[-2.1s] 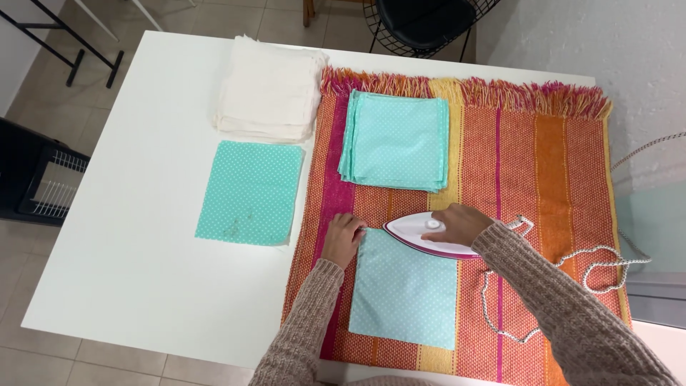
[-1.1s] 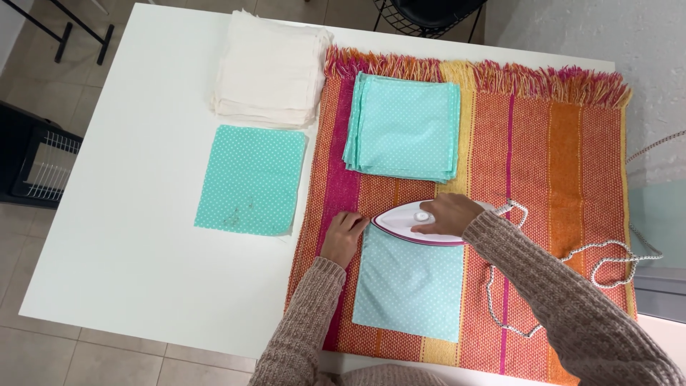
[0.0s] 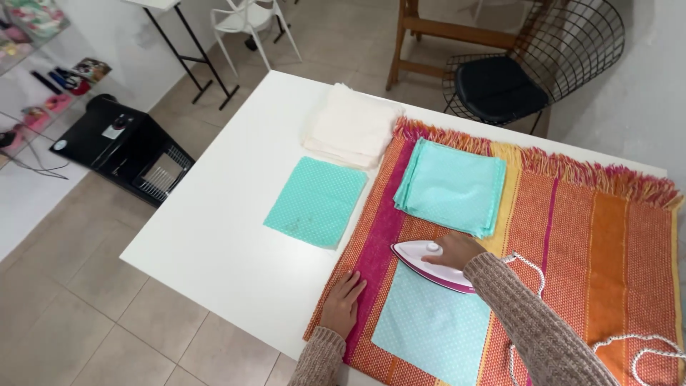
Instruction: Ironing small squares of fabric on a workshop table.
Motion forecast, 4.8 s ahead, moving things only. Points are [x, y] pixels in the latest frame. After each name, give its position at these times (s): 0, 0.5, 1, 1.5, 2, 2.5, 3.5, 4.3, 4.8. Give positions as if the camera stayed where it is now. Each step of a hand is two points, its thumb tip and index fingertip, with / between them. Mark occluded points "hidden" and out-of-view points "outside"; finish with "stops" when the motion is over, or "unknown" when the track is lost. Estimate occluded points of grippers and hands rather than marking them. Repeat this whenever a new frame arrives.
white and magenta iron: [437, 264] [437, 275] [437, 271] [438, 269] [440, 271] [469, 276] [483, 272] [421, 248] [419, 250]
left hand: [355, 297]/[365, 281] [352, 297]/[362, 283] [354, 298]/[363, 282] [354, 298]/[368, 281] [355, 297]/[368, 282] [408, 266]/[412, 240] [415, 269]/[410, 243] [370, 277]/[369, 257] [368, 278]/[368, 257]
right hand: [424, 260]/[439, 249] [421, 261]/[436, 250] [423, 260]/[438, 246] [425, 259]/[440, 253] [426, 261]/[439, 256] [447, 265]/[460, 259] [463, 272]/[477, 265] [402, 246]/[420, 245] [403, 247]/[420, 246]

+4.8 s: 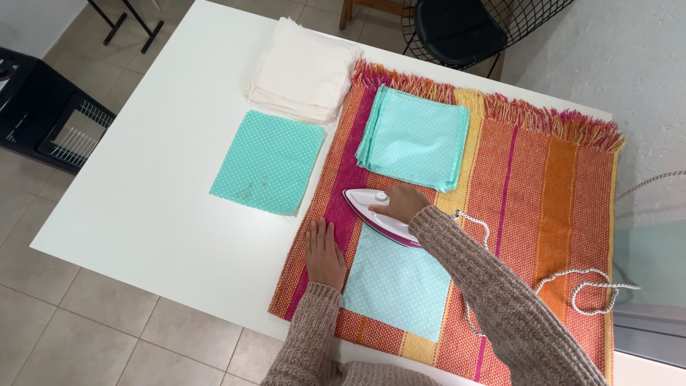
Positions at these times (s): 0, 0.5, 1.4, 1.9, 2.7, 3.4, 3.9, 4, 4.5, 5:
white and magenta iron: [387, 216] [388, 216] [487, 252] [561, 271] stops
left hand: [335, 244]/[333, 223] [334, 243]/[333, 223] [380, 228]/[376, 204] [386, 227]/[378, 215] [384, 230]/[369, 212] [436, 339]/[436, 328] [443, 345]/[441, 332] [444, 340]/[441, 333] [444, 335]/[444, 335] [438, 329]/[446, 334]
right hand: [369, 209]/[387, 205] [370, 207]/[386, 203] [465, 232]/[485, 233] [468, 225]/[475, 209] [448, 271]/[449, 264] [456, 342]/[456, 340] [452, 338]/[453, 337] [451, 338]/[453, 337] [450, 341]/[453, 339] [514, 365]/[509, 366]

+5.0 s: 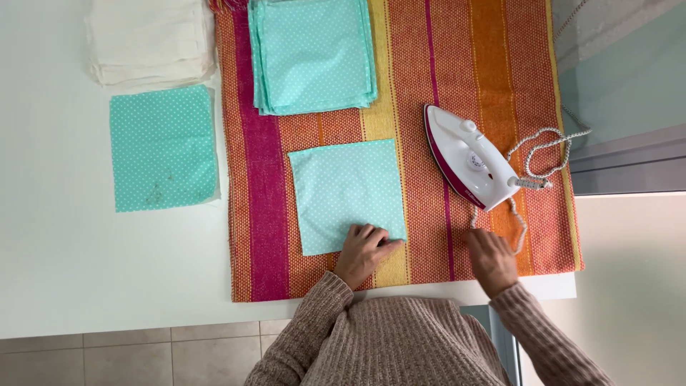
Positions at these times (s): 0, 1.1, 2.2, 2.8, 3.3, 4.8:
white and magenta iron: [469, 158] [466, 260] [442, 267] [404, 263] [357, 256] [297, 270]
left hand: [388, 238]/[398, 238] [395, 242]/[404, 239] [375, 244]/[374, 240] [346, 245]/[348, 238] [299, 251]/[299, 242] [237, 231]/[236, 223]
right hand: [468, 238]/[466, 240] [461, 269]/[479, 263] [444, 278]/[459, 266] [410, 272]/[424, 259] [384, 266]/[397, 252] [317, 265]/[331, 243]

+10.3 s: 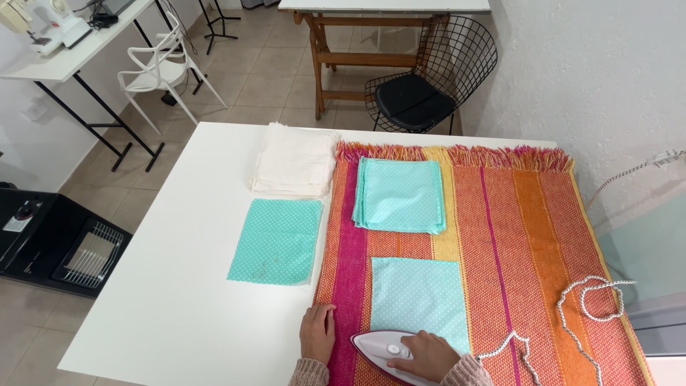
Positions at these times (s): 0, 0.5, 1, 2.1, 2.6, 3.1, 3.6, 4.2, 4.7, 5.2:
white and magenta iron: [401, 354] [436, 369] [467, 374] [417, 367] [426, 369] [440, 375] [440, 373] [422, 373] [408, 366] [403, 365]
left hand: [332, 314]/[334, 310] [364, 354]/[365, 344] [374, 363]/[370, 360] [366, 354]/[362, 350] [364, 355]/[368, 349] [373, 365]/[370, 361] [376, 361]/[370, 363] [365, 351]/[360, 350] [337, 330]/[338, 337] [337, 328]/[335, 343]
right hand: [389, 363]/[405, 350] [432, 385]/[446, 367] outside/[482, 375] outside/[430, 373] outside/[440, 372] outside/[455, 379] outside/[453, 378] outside/[436, 379] [404, 382]/[417, 367] [399, 382]/[412, 367]

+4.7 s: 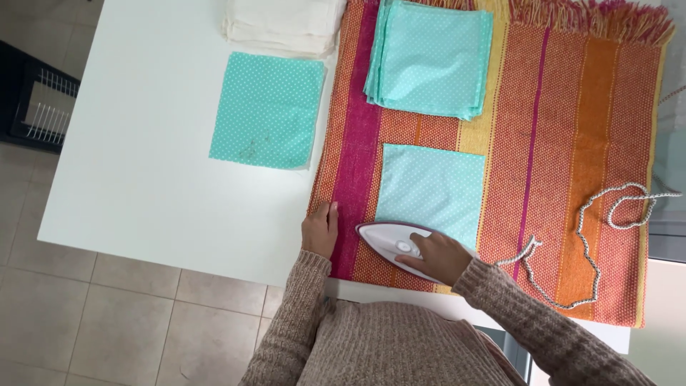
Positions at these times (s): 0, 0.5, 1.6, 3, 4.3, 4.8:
white and magenta iron: [411, 251] [405, 250] [518, 261] hidden [550, 241] [550, 241]
mint polka-dot fabric square: [431, 197] [431, 197] [431, 197] [409, 28] [426, 38] [426, 38]
stained mint polka-dot fabric square: [268, 110] [268, 110] [268, 110] [268, 110] [227, 91] [405, 242]
left hand: [334, 206]/[335, 211] [335, 204]/[332, 217] [371, 221]/[359, 203] outside [277, 100]/[280, 92] [376, 228]/[376, 218]
right hand: [400, 257]/[414, 241] [394, 256]/[408, 241] [504, 247]/[520, 260] [451, 15]/[465, 8] [358, 168]/[368, 127] [454, 223]/[459, 214]

